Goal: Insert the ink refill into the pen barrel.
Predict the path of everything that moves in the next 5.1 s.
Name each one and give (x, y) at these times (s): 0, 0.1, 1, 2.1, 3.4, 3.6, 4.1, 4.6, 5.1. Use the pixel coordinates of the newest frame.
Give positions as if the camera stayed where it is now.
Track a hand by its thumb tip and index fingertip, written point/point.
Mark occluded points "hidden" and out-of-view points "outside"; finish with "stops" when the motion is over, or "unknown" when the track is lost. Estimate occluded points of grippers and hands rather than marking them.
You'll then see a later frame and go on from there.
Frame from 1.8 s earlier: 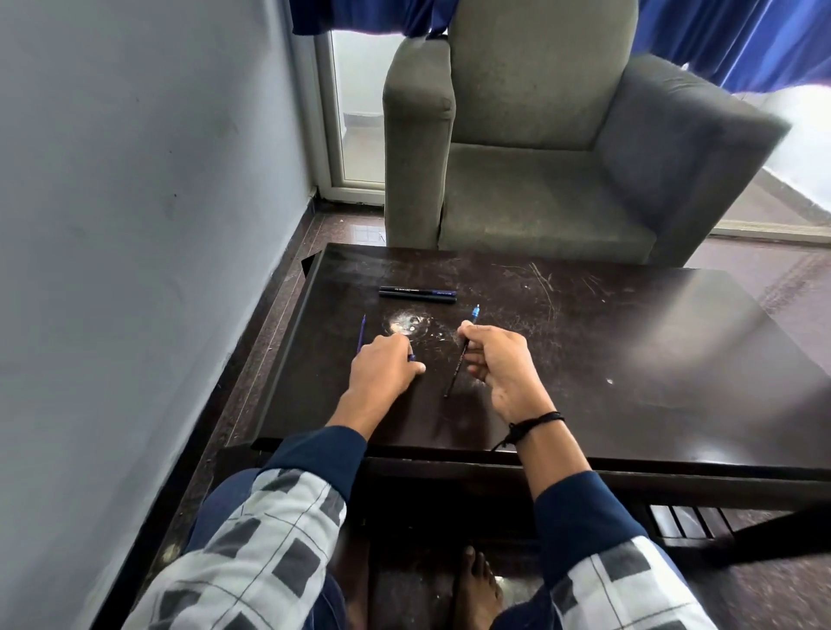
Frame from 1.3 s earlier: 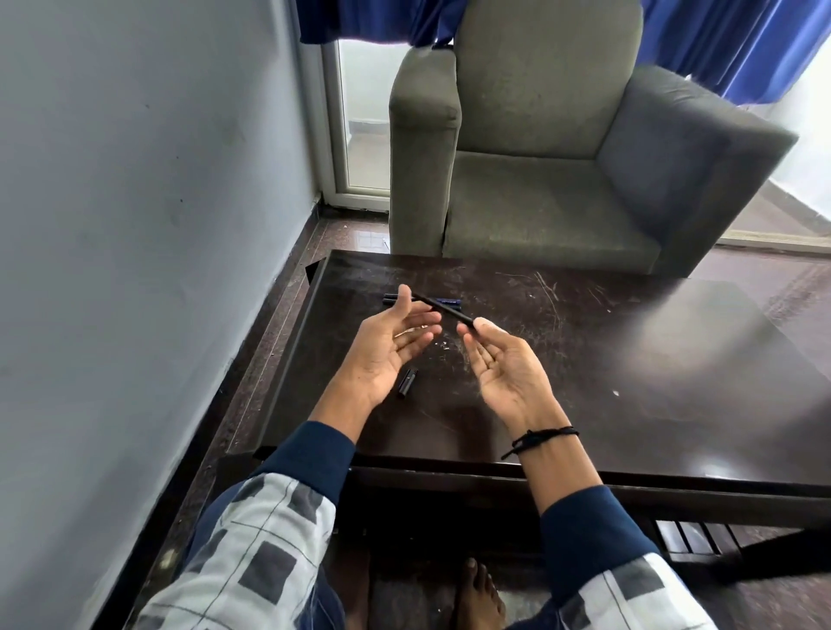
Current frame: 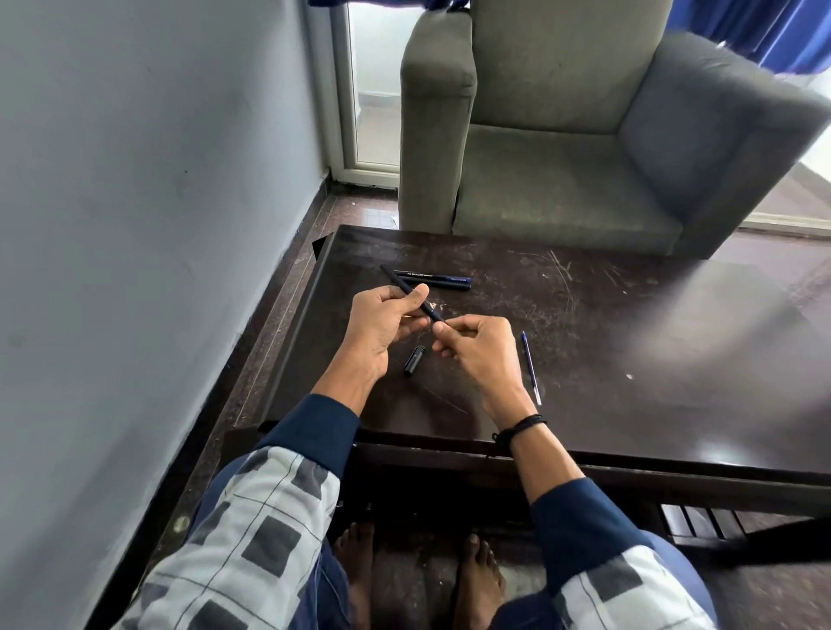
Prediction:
right hand: (435, 322)/(433, 339) (438, 318)/(433, 332) (448, 313)/(446, 324) (447, 324)/(451, 322) (446, 322)/(450, 318) (453, 310)/(449, 319) (450, 315)/(447, 320) (447, 318)/(446, 322) (443, 321)/(448, 318)

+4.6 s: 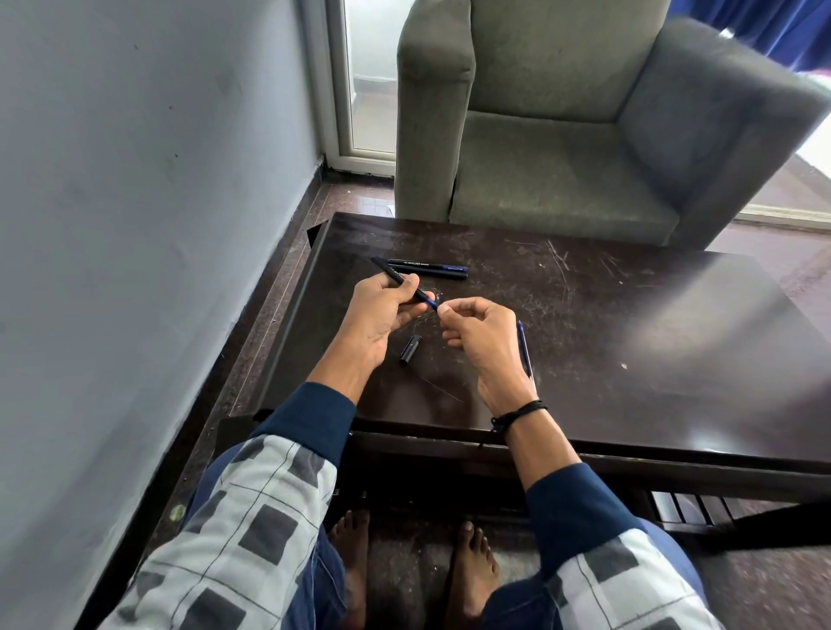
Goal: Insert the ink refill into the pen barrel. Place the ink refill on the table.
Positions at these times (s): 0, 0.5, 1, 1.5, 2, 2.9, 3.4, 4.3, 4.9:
black pen barrel: (400, 279) (396, 277) (379, 267) (363, 272) (369, 275) (372, 281) (370, 272) (328, 242) (329, 238)
blue pen tip section: (435, 308) (433, 306) (437, 312) (459, 344) (450, 362) stops
blue ink refill: hidden hidden (416, 295) (414, 291) (419, 290) (488, 280) (534, 342) (520, 349) (520, 349)
left hand: (414, 280)/(420, 286) (412, 279)/(418, 285) (394, 268)/(402, 272) (379, 268)/(385, 271) (388, 272)/(392, 274) (389, 274)/(395, 277) (386, 269)/(392, 271) (345, 238)/(349, 241) (347, 236)/(354, 238)
right hand: (443, 306)/(442, 310) (439, 309)/(444, 307) (441, 319)/(442, 315) (466, 351)/(459, 344) (433, 332)/(439, 324) (510, 271)/(503, 280) (525, 316)/(532, 328) (425, 329)/(429, 325) (376, 335)/(355, 326)

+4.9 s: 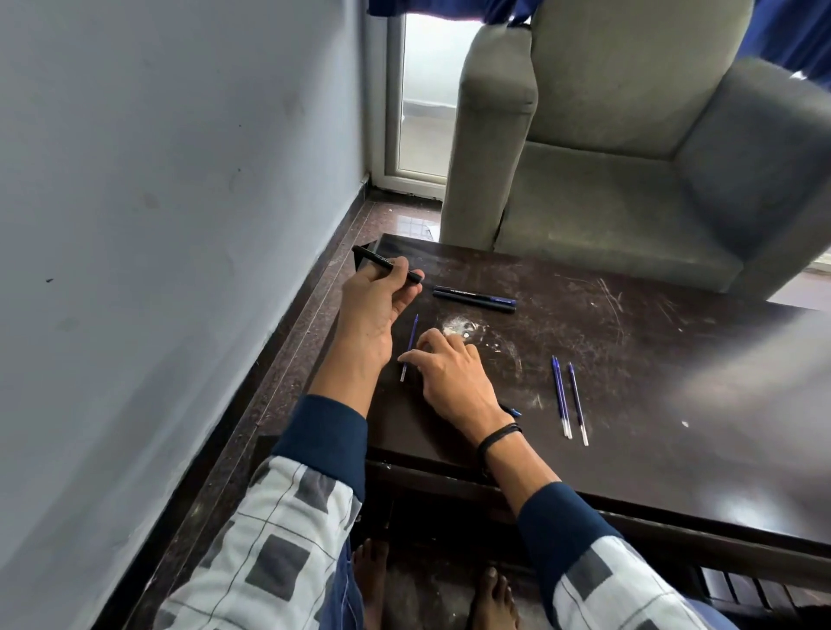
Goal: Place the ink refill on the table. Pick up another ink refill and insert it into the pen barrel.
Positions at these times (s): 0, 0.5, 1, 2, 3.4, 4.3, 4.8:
black pen barrel: (387, 265) (385, 262) (439, 281) (450, 290) (444, 288) (430, 280) (429, 279)
blue pen tip section: (512, 412) (512, 412) (512, 412) (512, 412) (512, 412) (507, 409) (484, 381)
blue ink refill: (409, 347) (402, 344) (477, 320) (477, 323) (475, 327) (469, 321) (469, 322)
left hand: (405, 265)/(412, 267) (402, 261)/(409, 264) (457, 285)/(463, 289) (469, 292)/(472, 298) (461, 289)/(462, 295) (448, 282)/(449, 287) (447, 282)/(450, 288)
right hand: (421, 366)/(400, 353) (414, 344)/(406, 340) (489, 330)/(481, 323) (479, 329)/(485, 323) (483, 337)/(483, 341) (495, 397)/(502, 385) (484, 391)/(481, 384)

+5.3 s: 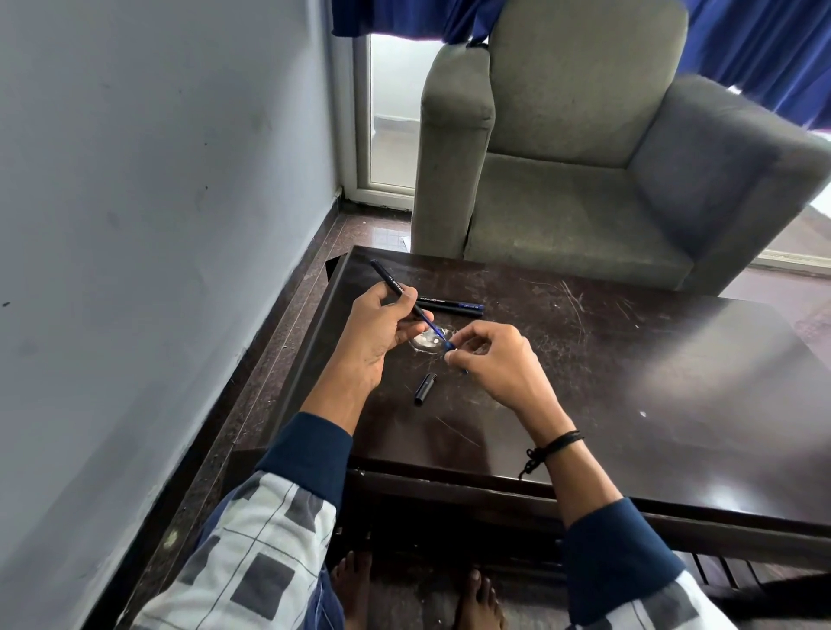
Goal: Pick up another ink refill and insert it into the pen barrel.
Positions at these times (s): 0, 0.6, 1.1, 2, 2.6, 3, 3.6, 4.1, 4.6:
black pen barrel: (396, 288) (399, 291) (414, 299) stops
blue pen tip section: (448, 346) (443, 338) (443, 333) stops
left hand: (413, 292)/(416, 296) (417, 294)/(420, 298) (431, 303)/(433, 306) stops
right hand: (446, 356)/(451, 352) (445, 348)/(444, 341) (444, 340)/(453, 338) (446, 336)/(446, 334) (448, 335)/(447, 331) (444, 328)/(448, 330) (439, 337)/(449, 335) (444, 334)/(448, 340) (446, 330)/(446, 344)

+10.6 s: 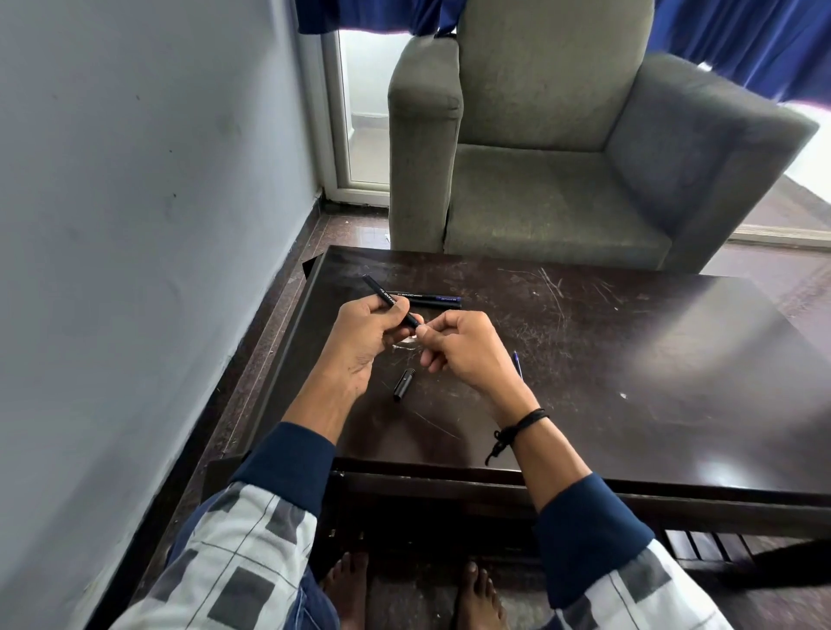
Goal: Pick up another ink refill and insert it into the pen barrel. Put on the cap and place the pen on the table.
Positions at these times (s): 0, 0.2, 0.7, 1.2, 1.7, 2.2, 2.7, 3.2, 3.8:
black pen barrel: (390, 300) (389, 299) (391, 300) (393, 299) (395, 301) (409, 300) (424, 324) (416, 338) (396, 301)
blue pen tip section: (417, 326) (417, 324) (417, 326) (419, 323) (425, 321) (454, 302) (467, 301) (460, 305) (417, 272)
left hand: (404, 304)/(412, 310) (404, 302)/(412, 304) (405, 303)/(414, 308) (408, 299)/(416, 307) (412, 301)/(417, 307) (408, 292)/(410, 298) (427, 321)/(432, 321) (429, 333)/(432, 331) (387, 307)/(404, 303)
right hand: (417, 328)/(422, 341) (418, 325)/(422, 339) (416, 329)/(426, 340) (419, 323)/(425, 336) (422, 321)/(427, 331) (451, 301)/(453, 303) (454, 302)/(453, 303) (452, 305)/(454, 303) (422, 386)/(405, 385)

